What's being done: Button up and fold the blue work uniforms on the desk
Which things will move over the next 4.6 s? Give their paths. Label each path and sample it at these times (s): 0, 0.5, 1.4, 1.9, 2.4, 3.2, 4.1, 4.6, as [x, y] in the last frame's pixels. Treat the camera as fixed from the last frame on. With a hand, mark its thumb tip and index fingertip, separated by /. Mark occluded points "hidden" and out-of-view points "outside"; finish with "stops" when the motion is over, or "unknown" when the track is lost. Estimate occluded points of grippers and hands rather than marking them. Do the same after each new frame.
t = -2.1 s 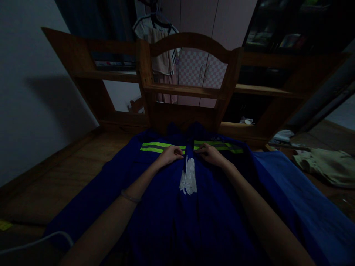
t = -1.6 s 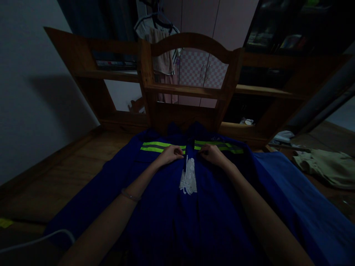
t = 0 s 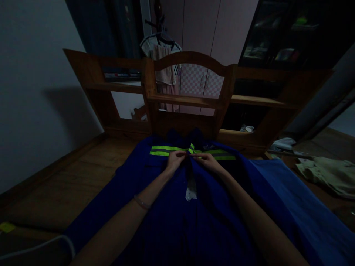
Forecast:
blue work jacket with reflective stripes: [191, 194] [191, 194] [191, 195] [191, 196] [191, 196] [191, 196] [189, 202] [185, 205]
left hand: [187, 156]/[187, 153] [188, 156]/[188, 153] [188, 152]/[188, 154] [187, 156]/[185, 155] [189, 157]/[186, 154] [190, 159]/[188, 158] [188, 159]/[187, 158] [188, 161]/[186, 163]
right hand: [195, 158]/[190, 156] [192, 156]/[191, 154] [192, 157]/[190, 156] [189, 159]/[189, 158] [191, 157]/[192, 158] [191, 156]/[193, 160] [204, 191]/[201, 190] [188, 193]/[189, 198]

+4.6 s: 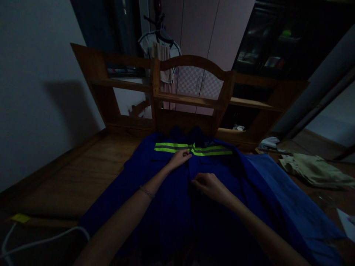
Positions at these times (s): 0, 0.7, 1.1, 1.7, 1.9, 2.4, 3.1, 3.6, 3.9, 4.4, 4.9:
blue work jacket with reflective stripes: [192, 192] [191, 189] [191, 189] [191, 189] [192, 189] [198, 186] [196, 187] [196, 187] [196, 187] [195, 188] [195, 182]
left hand: [192, 155]/[190, 157] [188, 181]/[188, 176] [187, 181]/[188, 177] [187, 181]/[188, 177] [190, 177]/[190, 174] [196, 164]/[194, 164] [197, 168]/[194, 166] [193, 170]/[195, 167] [193, 170]/[195, 167] [198, 166]/[196, 167] [196, 168]/[194, 164]
right hand: [196, 180]/[196, 185] [199, 180]/[197, 177] [201, 183]/[198, 182] [199, 181]/[193, 180] [201, 176]/[195, 173] [206, 166]/[201, 163] [202, 166]/[198, 166] [197, 167]/[197, 167] stops

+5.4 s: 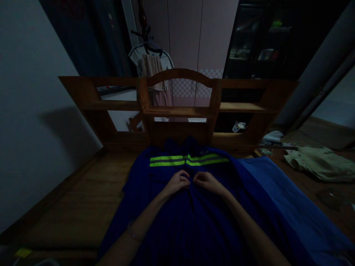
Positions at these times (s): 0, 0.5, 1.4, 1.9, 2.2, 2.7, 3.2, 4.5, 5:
left hand: [190, 185]/[189, 178] [191, 185]/[189, 179] [191, 187]/[190, 180] [192, 187]/[192, 179] [193, 188]/[193, 180] [191, 183]/[191, 182] [191, 182]/[191, 182] [139, 154]/[137, 148] [138, 155]/[137, 148]
right hand: [195, 182]/[194, 183] [194, 187]/[195, 185] [194, 185]/[194, 184] [194, 182]/[195, 184] [195, 183]/[195, 185] [195, 180]/[195, 181] [194, 182]/[194, 181] [258, 141]/[257, 136] [241, 158]/[243, 154]

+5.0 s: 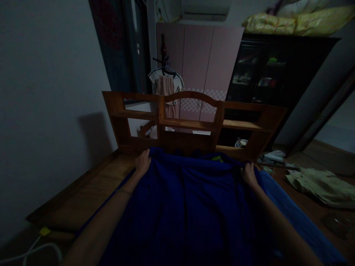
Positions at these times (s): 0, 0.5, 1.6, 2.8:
blue work jacket with reflective stripes: [194, 205] [195, 200] [192, 196] [190, 199]
left hand: [151, 156]/[151, 151] [162, 161]/[161, 151] [187, 184]/[185, 185] [181, 188]/[180, 186]
right hand: [241, 168]/[243, 165] [233, 170]/[231, 161] [193, 189]/[189, 190] [190, 189]/[187, 189]

